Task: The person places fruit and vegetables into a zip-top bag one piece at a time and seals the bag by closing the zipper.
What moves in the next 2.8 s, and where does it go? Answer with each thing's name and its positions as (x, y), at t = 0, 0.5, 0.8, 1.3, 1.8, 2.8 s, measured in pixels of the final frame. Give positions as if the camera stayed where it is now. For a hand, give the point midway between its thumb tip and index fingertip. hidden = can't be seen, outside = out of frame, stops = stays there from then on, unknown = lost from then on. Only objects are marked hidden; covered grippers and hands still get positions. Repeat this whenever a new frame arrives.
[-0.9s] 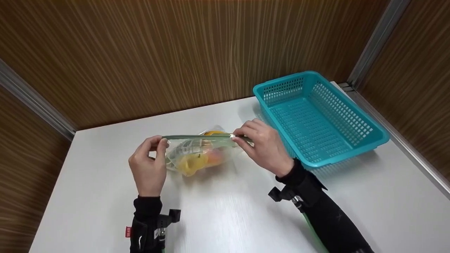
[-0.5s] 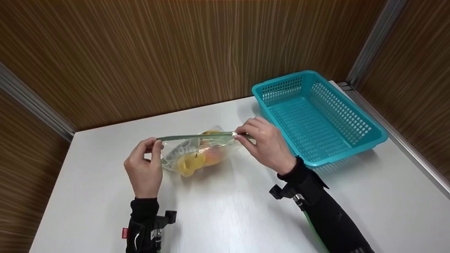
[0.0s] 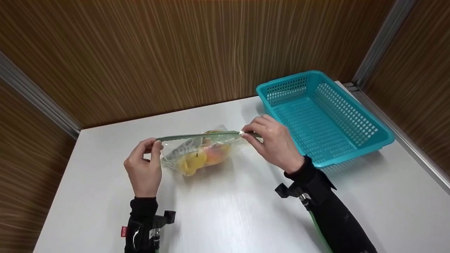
small white zipper slider: (241, 133) (245, 131) (249, 131) (250, 136) (246, 145) (248, 145)
left hand: (163, 140) (151, 140) (150, 140) (159, 145) (166, 161) (169, 156)
right hand: (246, 133) (250, 131) (254, 130) (254, 135) (251, 143) (248, 145)

